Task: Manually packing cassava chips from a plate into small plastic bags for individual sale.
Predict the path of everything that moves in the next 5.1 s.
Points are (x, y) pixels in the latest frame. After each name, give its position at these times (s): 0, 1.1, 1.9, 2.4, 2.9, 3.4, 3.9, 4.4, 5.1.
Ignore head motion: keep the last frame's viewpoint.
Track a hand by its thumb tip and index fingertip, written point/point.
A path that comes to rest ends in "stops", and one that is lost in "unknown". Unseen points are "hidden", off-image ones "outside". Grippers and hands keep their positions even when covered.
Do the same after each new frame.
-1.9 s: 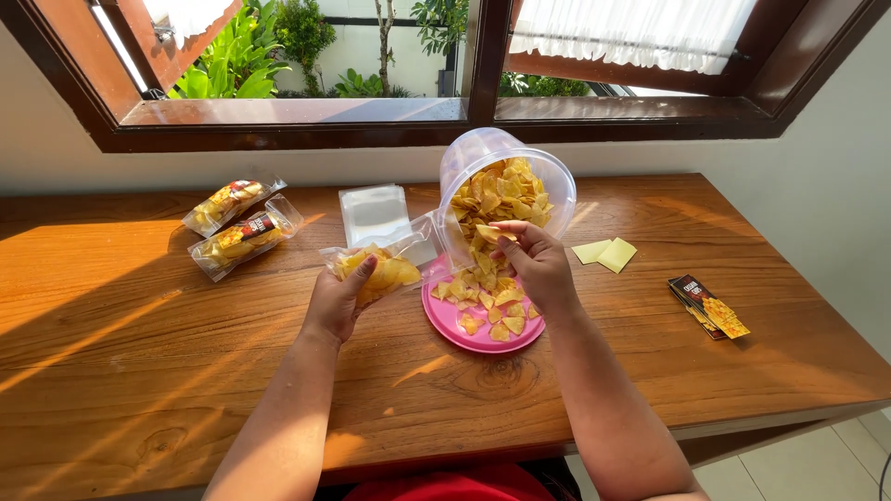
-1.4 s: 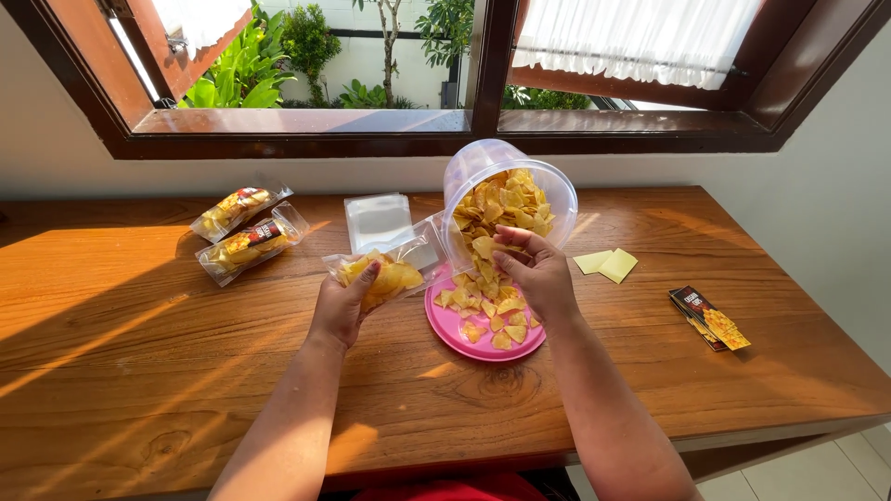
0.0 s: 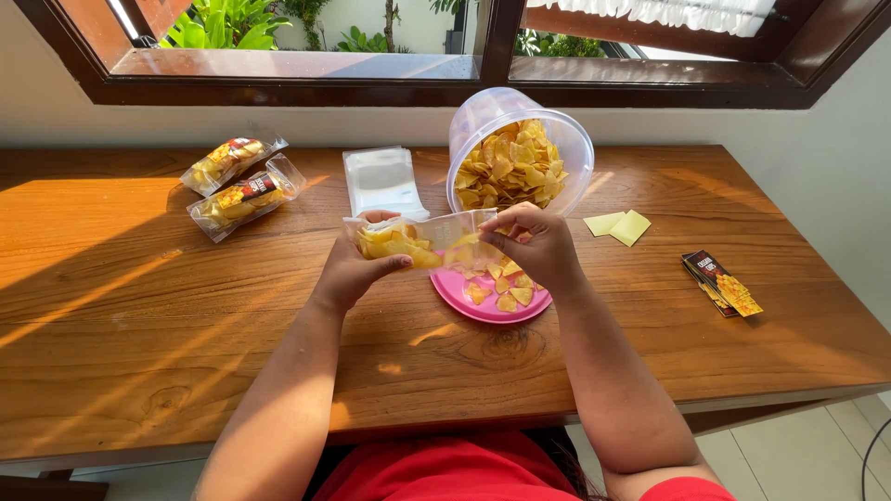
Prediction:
left hand: (417, 261)/(401, 216) (417, 277)/(401, 237) (417, 279)/(405, 236) (419, 274)/(404, 242) (415, 277)/(399, 249) (417, 275)/(404, 247) (418, 278)/(406, 250) (416, 278)/(402, 248) (424, 279)/(412, 250)
right hand: (481, 238)/(488, 226) (457, 243)/(467, 235) (469, 245)/(462, 244) (491, 231)/(463, 250) (505, 223)/(442, 240) (506, 229)/(437, 241) (482, 243)/(437, 252) (497, 234)/(440, 245) (467, 237)/(447, 269)

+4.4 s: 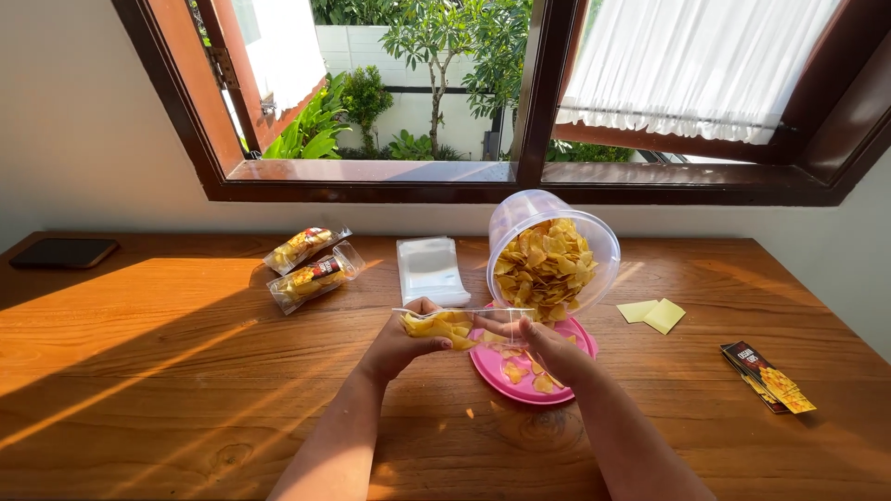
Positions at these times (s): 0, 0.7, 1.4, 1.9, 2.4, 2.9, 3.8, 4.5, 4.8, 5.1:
clear plastic bag partly filled with chips: (461, 328) (465, 330) (464, 328) (463, 333) (462, 325) (428, 296) stops
left hand: (454, 350)/(443, 322) (462, 352)/(452, 325) (467, 345)/(459, 321) (465, 350)/(457, 323) (457, 339)/(453, 319) (422, 302)/(418, 286) (421, 298)/(408, 291) stops
right hand: (527, 312)/(477, 321) (500, 314)/(483, 342) (509, 307)/(480, 330) (496, 322)/(475, 334) (505, 315)/(485, 313) (550, 285)/(572, 312) (544, 371)/(549, 352) (553, 364)/(552, 336) (543, 364)/(544, 337) (534, 372)/(530, 342)

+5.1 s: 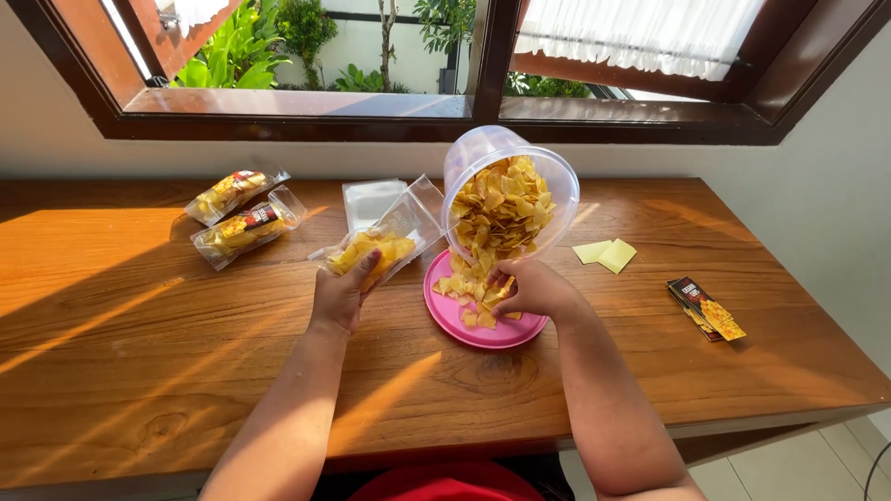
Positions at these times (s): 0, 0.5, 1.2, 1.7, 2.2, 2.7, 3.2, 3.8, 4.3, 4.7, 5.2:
clear plastic bag partly filled with chips: (384, 241) (390, 244) (386, 244) (383, 242) (384, 242) (393, 250) (424, 268) (419, 272) (430, 285) stops
small yellow cassava chip: hidden hidden hidden hidden hidden (498, 278) (490, 250) (465, 274) (439, 296) (428, 296) hidden
left hand: (382, 249)/(368, 241) (391, 248)/(375, 242) (385, 250)/(372, 243) (383, 249)/(369, 241) (381, 250)/(371, 242) (388, 255)/(379, 246) (418, 279)/(405, 256) (408, 266)/(398, 267) (429, 281)/(412, 272) stops
right hand: (498, 317)/(494, 287) (493, 313)/(487, 288) (489, 311)/(483, 290) (493, 305)/(487, 284) (493, 294)/(491, 276) (497, 271)/(497, 261) (501, 249)/(508, 237) (482, 280)/(487, 267) (454, 309)/(456, 289) (465, 290)/(452, 300) (477, 261)/(441, 289)

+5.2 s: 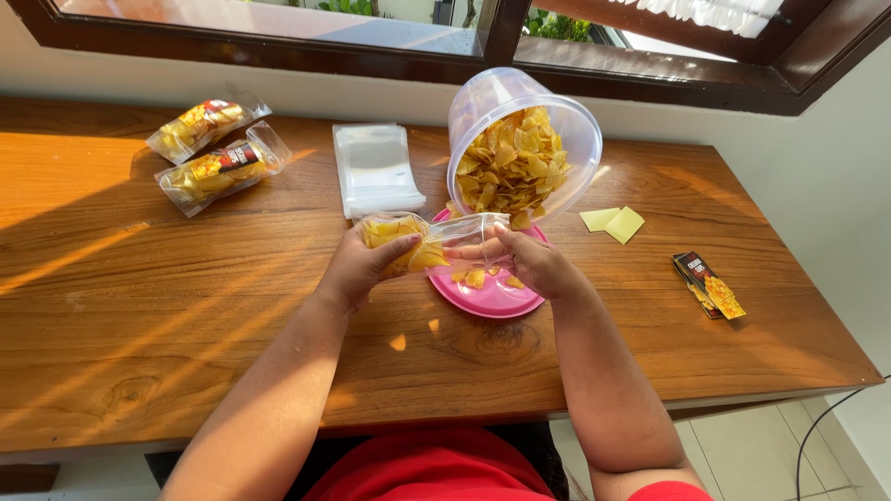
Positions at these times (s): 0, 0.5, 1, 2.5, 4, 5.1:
clear plastic bag partly filled with chips: (430, 242) (431, 244) (432, 237) (362, 188) (376, 175) (397, 202)
left hand: (429, 239)/(410, 225) (434, 240)/(414, 226) (433, 239)/(411, 219) (360, 192)/(346, 184) (373, 187)/(355, 163) (398, 212)/(384, 194)
right hand: (489, 223)/(446, 251) (516, 216)/(443, 261) (488, 227)/(447, 247) (581, 177)/(571, 201) (565, 142)/(565, 173) (536, 200)/(563, 151)

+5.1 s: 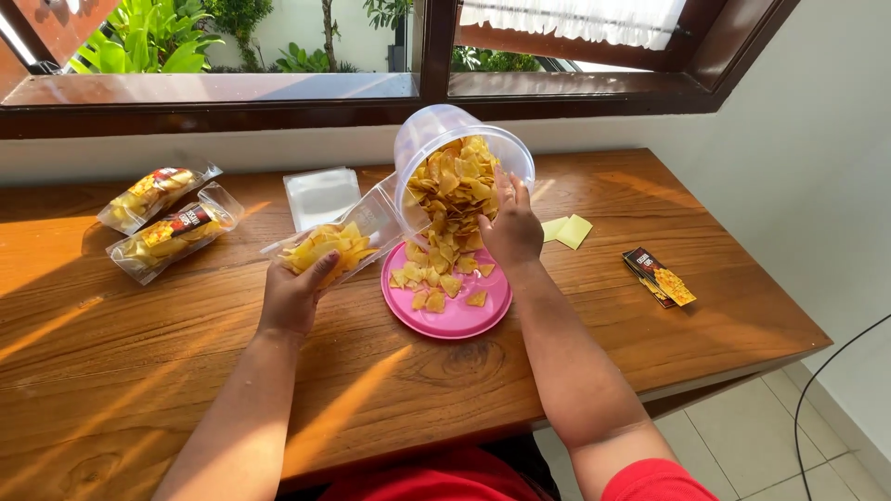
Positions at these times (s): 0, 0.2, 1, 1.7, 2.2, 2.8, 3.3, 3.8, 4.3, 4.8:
clear plastic bag partly filled with chips: (343, 239) (343, 238) (338, 237) (341, 234) (336, 234) (335, 233) (362, 242) (370, 247) (375, 256) (382, 267)
large round cassava chip: hidden hidden hidden hidden (446, 193) (446, 254) (454, 230) (466, 223) (441, 249) (426, 267)
left hand: (343, 248)/(330, 233) (339, 247)/(326, 231) (332, 245)/(315, 228) (330, 251)/(325, 225) (331, 241)/(318, 231) (333, 240)/(318, 226) (355, 254)/(342, 235) (361, 265)/(346, 238) (368, 267)/(349, 241) (381, 286)/(358, 250)
right hand: (482, 219)/(498, 171) (485, 213)/(489, 180) (445, 259)/(440, 233) (456, 177)/(450, 178) (450, 194)/(444, 174) (448, 267)/(455, 245) (468, 226)/(473, 203) (486, 211)/(485, 194) (457, 253)/(459, 240) (445, 274)/(436, 265)

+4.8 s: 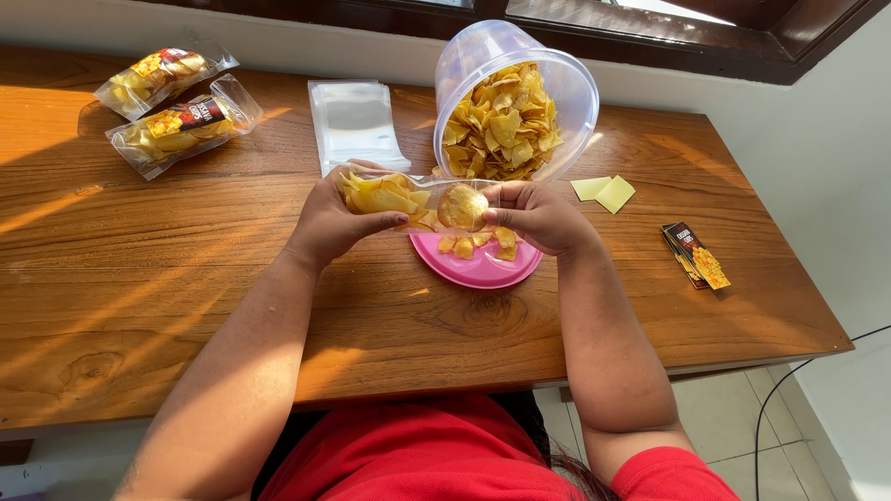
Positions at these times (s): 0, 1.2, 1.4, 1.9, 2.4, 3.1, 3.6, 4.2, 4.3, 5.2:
clear plastic bag partly filled with chips: (415, 199) (420, 195) (419, 198) (420, 191) (416, 191) (418, 187) (365, 161) (355, 153) stops
large round cassava chip: (462, 207) (427, 199) (418, 202) (408, 193) (396, 191) (398, 190) (358, 163) (346, 158) stops
left hand: (412, 220)/(390, 176) (414, 227)/(394, 178) (414, 229)/(396, 182) (415, 211)/(396, 172) (416, 209)/(397, 173) (424, 213)/(403, 174) (369, 163)/(358, 153) (342, 161)/(336, 148) stops
right hand: (482, 218)/(473, 207) (450, 207)/(449, 182) (444, 209)/(442, 193) (516, 174)/(452, 166) (454, 210)/(465, 194) (444, 197)/(447, 181) (507, 171)/(511, 189) (505, 173)/(507, 129) (494, 170)/(497, 126) (492, 126)/(491, 115)

